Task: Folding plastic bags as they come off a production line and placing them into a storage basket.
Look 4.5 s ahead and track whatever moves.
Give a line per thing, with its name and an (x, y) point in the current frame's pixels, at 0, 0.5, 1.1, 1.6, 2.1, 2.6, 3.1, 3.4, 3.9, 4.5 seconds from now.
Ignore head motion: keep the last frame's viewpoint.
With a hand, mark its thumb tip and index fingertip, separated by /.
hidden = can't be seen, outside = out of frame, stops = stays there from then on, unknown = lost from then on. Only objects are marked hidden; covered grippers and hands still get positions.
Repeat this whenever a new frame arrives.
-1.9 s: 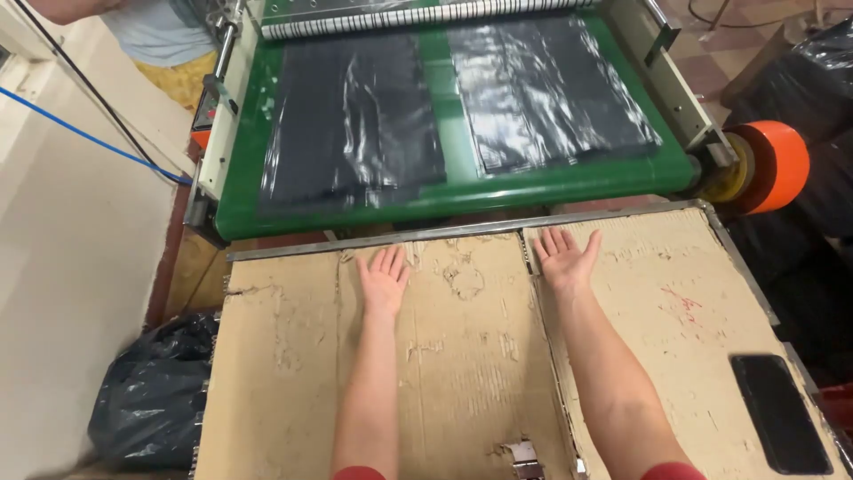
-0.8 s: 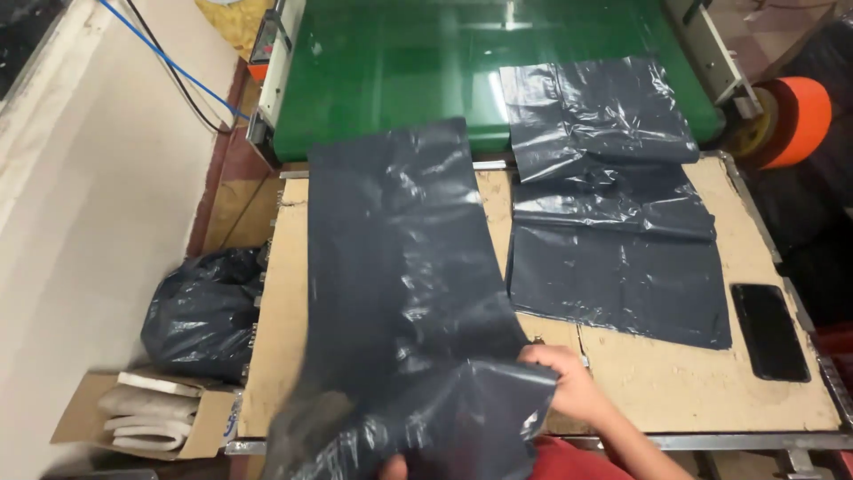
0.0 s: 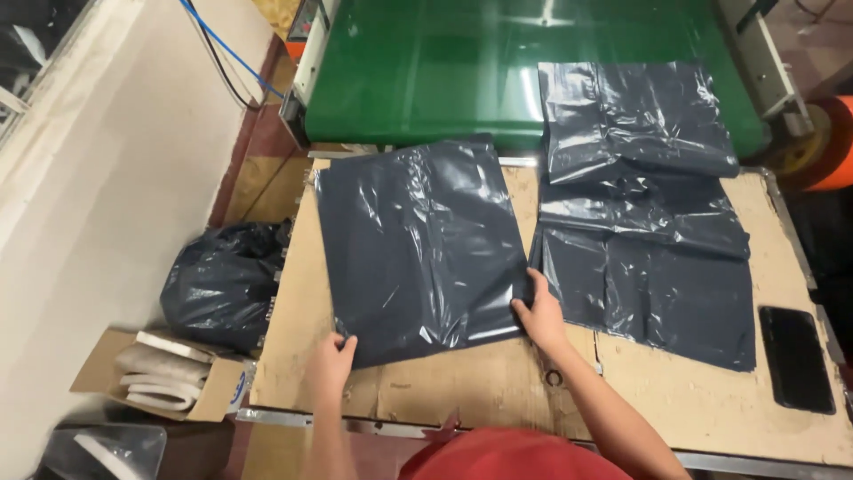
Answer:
black plastic bag: (421, 247) (425, 255) (429, 257) (430, 257) (432, 262) (425, 269) (430, 258) (431, 256) (428, 289) (429, 317)
left hand: (357, 339)/(347, 347) (347, 343)/(350, 332) (344, 336)/(339, 327) (329, 324)/(331, 334) (362, 353)/(343, 342) (456, 349)/(437, 315) (456, 281)/(444, 261) (461, 266)/(452, 248) (332, 243)/(372, 252) (380, 280)/(371, 264)
right hand: (515, 303)/(530, 271) (510, 325)/(527, 320) (535, 324)/(541, 327) (526, 320)/(531, 322) (536, 333)/(546, 330) (459, 365)/(454, 334) (478, 205)/(505, 181) (479, 201)/(496, 188) (501, 281)/(499, 272) (489, 284)/(477, 280)

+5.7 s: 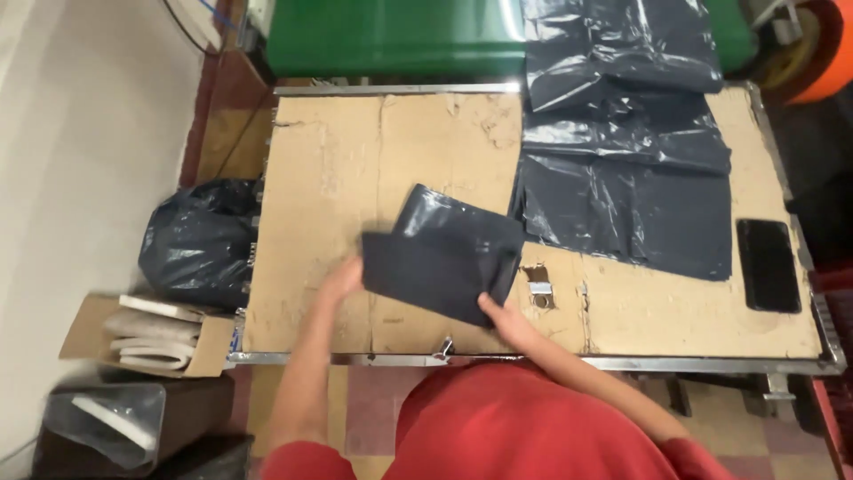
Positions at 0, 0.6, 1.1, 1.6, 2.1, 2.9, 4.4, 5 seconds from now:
black plastic bag: (443, 257) (390, 257) (375, 244) stops
black plastic bag: (624, 127) (624, 127) (624, 127) (622, 137) (651, 275) (578, 215) (584, 239) (573, 247)
left hand: (380, 274)/(380, 267) (378, 222)/(364, 199) (521, 201)/(545, 159) (582, 226)/(599, 238) (631, 330)/(639, 333) (514, 116)/(498, 112) (517, 150)/(550, 160) (525, 210)/(492, 174)
right hand: (471, 289)/(471, 290) (528, 244)/(551, 211) (542, 210)/(550, 209) (580, 274)/(586, 268) (852, 308)/(822, 281) (693, 161)/(697, 158) (722, 214)/(732, 202) (687, 308)/(677, 291)

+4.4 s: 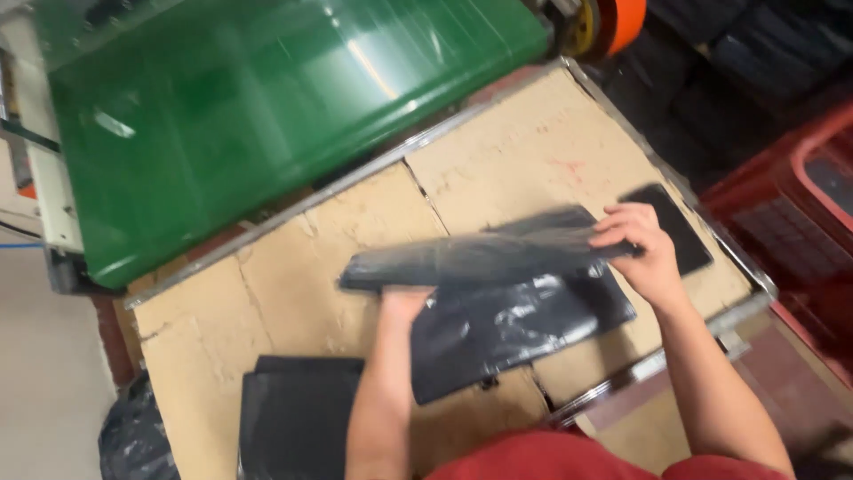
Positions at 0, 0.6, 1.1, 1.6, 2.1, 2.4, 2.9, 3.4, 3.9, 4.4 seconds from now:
black plastic bag: (299, 420) (299, 420) (299, 420) (299, 420) (299, 420) (299, 420) (299, 420) (299, 420) (313, 422) (326, 411)
black plastic bag: (500, 293) (500, 302) (506, 307) (501, 306) (508, 312) (558, 306) (565, 296) (578, 330) (305, 423) (321, 411)
left hand: (387, 257)/(427, 242) (425, 313)/(379, 289) (516, 369)/(487, 321) (458, 314)/(425, 276) (508, 403)/(496, 399) (487, 277)/(506, 313) (502, 280)/(486, 276) (487, 407)/(480, 395) (227, 465)/(213, 472) (272, 408)/(249, 408)
right hand: (592, 253)/(594, 242) (621, 321)/(603, 311) (481, 334)/(487, 291) (504, 269)/(513, 227) (512, 402)/(500, 371) (585, 364)/(571, 366) (600, 337)/(597, 333) (568, 317)/(571, 313) (340, 409)/(341, 389) (345, 413)/(350, 384)

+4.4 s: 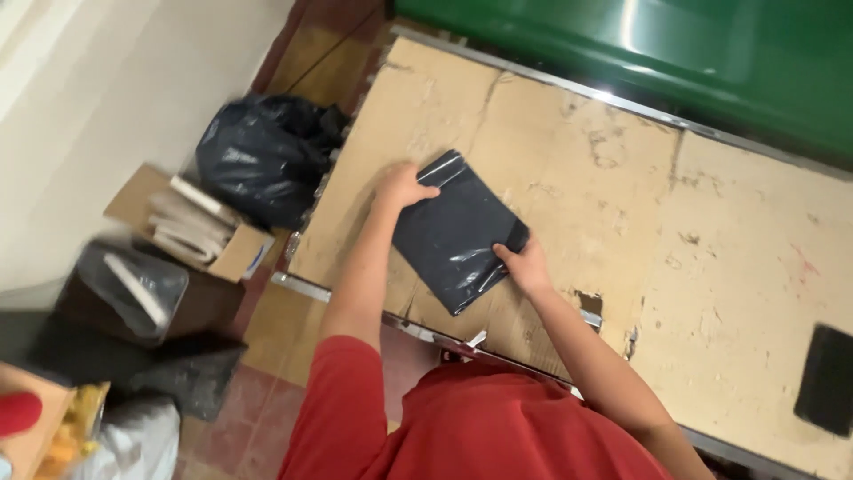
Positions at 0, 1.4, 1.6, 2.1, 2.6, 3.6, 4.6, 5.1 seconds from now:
black plastic bag: (456, 235) outside outside outside hidden hidden hidden hidden
black plastic bag: (456, 231) outside outside outside hidden hidden hidden hidden
black plastic bag: hidden hidden hidden hidden hidden outside (487, 209) (473, 212)
black plastic bag: hidden hidden hidden hidden hidden (789, 26) (720, 199) (720, 199)
left hand: (439, 192)/(415, 178) outside (796, 402)/(785, 400) (676, 358)/(673, 359) (571, 187)/(568, 191) (514, 63)/(510, 81) (403, 347)/(407, 334) (423, 313)/(420, 313)
right hand: (495, 245)/(509, 233) outside outside outside outside (755, 154)/(731, 166) (537, 324)/(561, 306) (529, 337)/(550, 329)

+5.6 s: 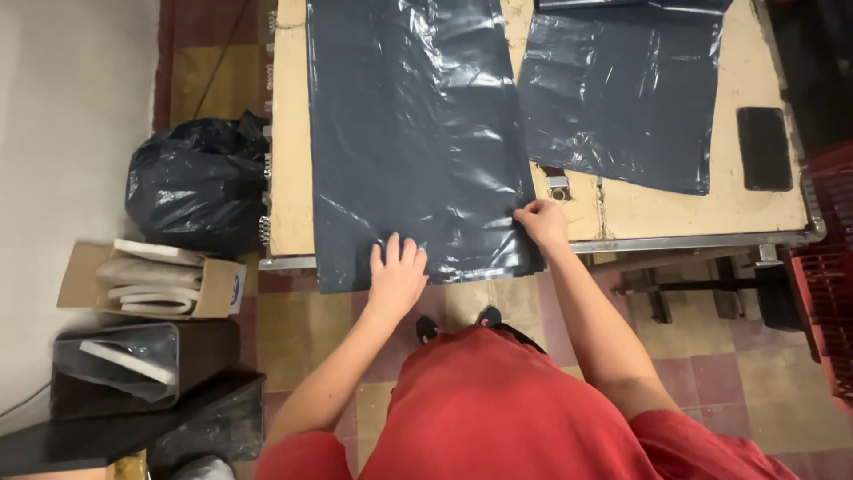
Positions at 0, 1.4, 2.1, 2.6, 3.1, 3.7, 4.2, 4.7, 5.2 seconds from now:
black plastic bag: (420, 127) (428, 49) (436, 32) (437, 79) (439, 87) (439, 82) (447, 86) (451, 87) (445, 85)
left hand: (421, 276)/(417, 256) (330, 108)/(395, 124) (372, 139)/(357, 146) (341, 162)/(333, 164) (358, 202)/(345, 202) (357, 193)/(348, 199) (364, 162)/(353, 174) (369, 80)/(357, 79) (455, 98)/(449, 63)
right hand: (513, 216)/(521, 216) outside (550, 62)/(560, 72) (539, 166)/(546, 158) (539, 172)/(540, 166) (551, 163)/(559, 158) (534, 150)/(561, 135) (522, 43)/(546, 16) (495, 25)/(525, 12)

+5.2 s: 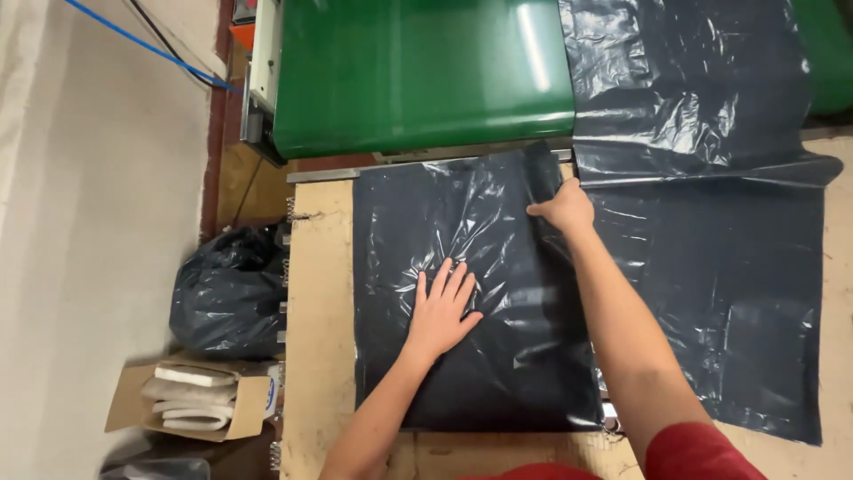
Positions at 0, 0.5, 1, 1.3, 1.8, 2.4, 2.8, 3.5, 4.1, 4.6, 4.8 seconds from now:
black plastic bag: (469, 293) (463, 342) (470, 368) (466, 382) (467, 371) (478, 387) (443, 384) (402, 391) stops
black plastic bag: (700, 200) (700, 200) (700, 200) (700, 200) (700, 200) (700, 200) (700, 200) (669, 199) (686, 459) (636, 350) (599, 317)
left hand: (480, 315)/(473, 277) (359, 253)/(406, 270) (381, 323)/(353, 303) (464, 351)/(451, 314) (402, 449)/(396, 442) (411, 362)/(407, 355) (379, 364)/(371, 353) (621, 412)/(607, 351) outside (614, 290)/(628, 276) (547, 236)/(544, 242)
right hand: (528, 211)/(564, 192) (539, 348)/(546, 326) (582, 385)/(564, 369) (457, 350)/(472, 308) (428, 472)/(421, 423) (516, 426)/(506, 417) (650, 445)/(645, 455) (796, 348)/(813, 337) outside outside (763, 254)/(764, 258)

